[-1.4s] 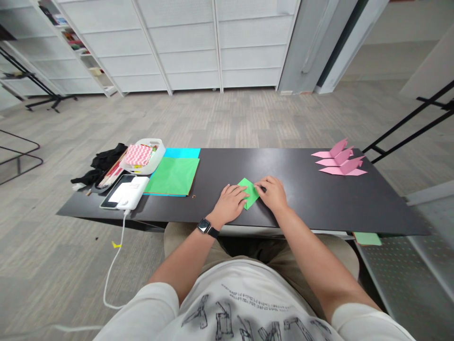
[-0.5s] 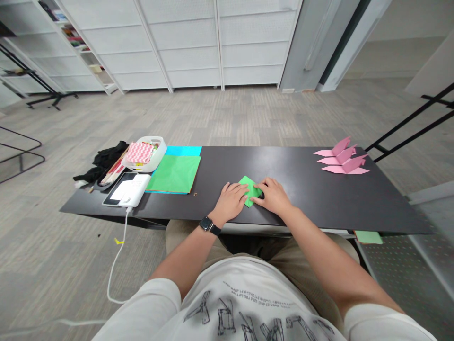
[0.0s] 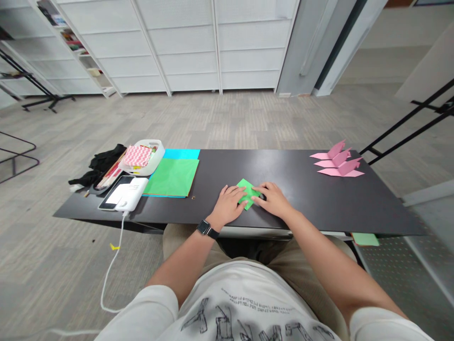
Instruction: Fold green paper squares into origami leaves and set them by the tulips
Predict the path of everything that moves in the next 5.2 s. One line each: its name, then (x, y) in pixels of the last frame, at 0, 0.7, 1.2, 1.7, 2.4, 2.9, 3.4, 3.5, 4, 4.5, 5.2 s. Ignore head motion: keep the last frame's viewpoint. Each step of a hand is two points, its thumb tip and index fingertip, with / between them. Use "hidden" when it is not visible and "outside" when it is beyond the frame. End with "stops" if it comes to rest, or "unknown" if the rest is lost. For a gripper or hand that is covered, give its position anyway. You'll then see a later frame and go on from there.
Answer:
left hand: (246, 202)/(248, 195) (249, 207)/(248, 196) (247, 204)/(249, 194) (226, 198)/(232, 188) (232, 196)/(239, 193) (238, 197)/(238, 195) (236, 195)/(234, 192) (236, 195)/(234, 192) (235, 194)/(234, 191) (241, 198)/(242, 193) (243, 200)/(245, 190)
right hand: (252, 198)/(251, 190) (254, 187)/(259, 174) (255, 189)/(248, 187) (252, 191)/(247, 190) (252, 193)/(247, 192) (252, 193)/(245, 193) (246, 201)/(245, 198) (246, 201)/(245, 199) (245, 200)/(240, 196) (248, 195)/(244, 191) (249, 192)/(243, 190)

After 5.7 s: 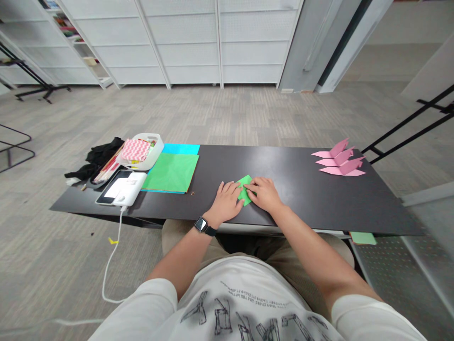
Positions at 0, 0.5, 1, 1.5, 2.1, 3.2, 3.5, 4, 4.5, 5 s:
left hand: (242, 201)/(245, 190) (242, 205)/(244, 190) (244, 203)/(245, 190) (244, 203)/(242, 185) (240, 193)/(240, 188) (243, 203)/(247, 194) (242, 201)/(247, 197) (241, 190)/(244, 187) (240, 185)/(242, 182) (242, 185)/(244, 185)
right hand: (248, 191)/(244, 188) (248, 191)/(243, 187) (247, 192)/(244, 187) (247, 192)/(243, 187) (247, 192)/(243, 187) (250, 189)/(246, 181) (255, 184)/(253, 180) (254, 187)/(251, 184) (254, 187)/(250, 182) (251, 186)/(250, 186)

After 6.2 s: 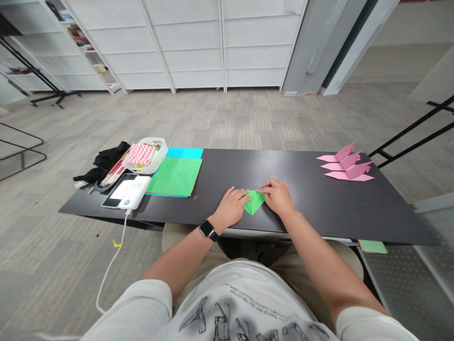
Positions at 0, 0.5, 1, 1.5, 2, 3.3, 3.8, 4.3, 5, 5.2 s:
folded green origami paper: (253, 201) (252, 201) (252, 201) (253, 200) (252, 198) (250, 192) stops
left hand: (242, 204)/(252, 199) (243, 204)/(252, 199) (244, 201)/(243, 189) (249, 206)/(249, 204) (249, 206)/(249, 198) (247, 200)/(246, 194) stops
right hand: (265, 191)/(257, 192) (261, 193)/(250, 193) (261, 192)/(252, 192) (259, 195)/(253, 191) (257, 188)/(254, 188) (259, 190)/(255, 189) (261, 189)/(255, 188) (259, 200)/(253, 197) stops

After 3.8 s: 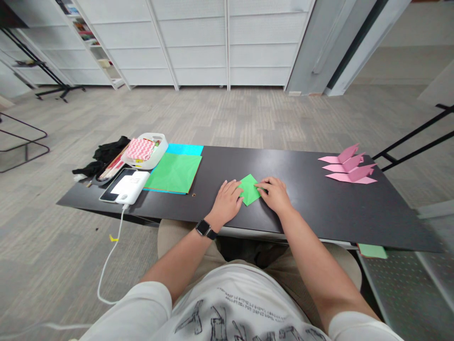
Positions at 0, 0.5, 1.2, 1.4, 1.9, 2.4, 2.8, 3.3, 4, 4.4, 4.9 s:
folded green origami paper: (249, 189) (249, 190) (249, 190) (249, 190) (248, 193) (246, 197) (246, 198) (249, 200) (248, 198) (248, 195) (252, 195)
left hand: (242, 198)/(244, 194) (239, 198)/(245, 192) (237, 198)/(245, 191) (238, 198)/(245, 191) (239, 196)/(240, 189) (234, 194)/(239, 191) (231, 194)/(239, 191) (235, 194)/(238, 188) (238, 195)/(242, 188) (239, 194)/(242, 187) (235, 199)/(245, 191)
right hand: (260, 189)/(254, 187) (257, 199)/(251, 196) (257, 198)/(254, 198) (257, 196)/(255, 198) (258, 192)/(254, 194) (254, 198)/(248, 189) (256, 194)/(246, 192) (259, 190)/(251, 187) (257, 193)/(251, 183) (254, 190)/(251, 186) (259, 189)/(255, 180)

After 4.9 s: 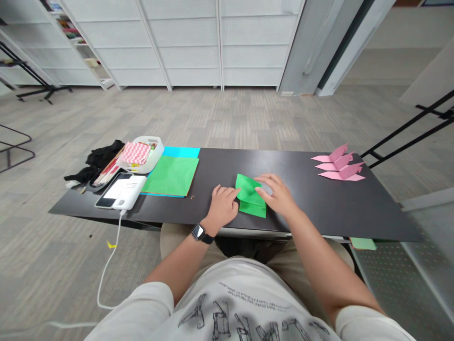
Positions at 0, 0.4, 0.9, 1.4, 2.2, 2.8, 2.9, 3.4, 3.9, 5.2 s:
folded green origami paper: (250, 196) (248, 194) (248, 194) (249, 192) (245, 188) stops
left hand: (234, 201)/(243, 192) (240, 203)/(238, 202) (242, 200)/(239, 197) (242, 198)/(240, 195) (247, 209)/(250, 202) (247, 209)/(249, 202) (247, 210)/(250, 203) (247, 209)/(250, 204) (246, 211)/(253, 201) (223, 204)/(226, 199)
right hand: (257, 189)/(253, 181) (257, 201)/(255, 202) (258, 196)/(255, 197) (260, 203)/(253, 199) (251, 207)/(246, 203) (253, 205)/(248, 202) (254, 203)/(250, 200) (271, 196)/(266, 192) (261, 204)/(252, 197) (252, 208)/(246, 202)

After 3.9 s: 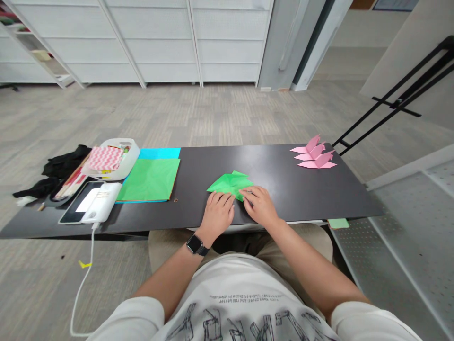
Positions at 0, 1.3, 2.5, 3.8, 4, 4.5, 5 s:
left hand: (232, 207)/(237, 197) (208, 203)/(211, 198) (212, 190)/(214, 191) (221, 195)/(223, 192) (220, 194)/(223, 192) (220, 194)/(220, 188) (219, 194)/(220, 182)
right hand: (245, 199)/(237, 193) (238, 203)/(231, 199) (234, 192)/(230, 193) (229, 202)/(225, 200) stops

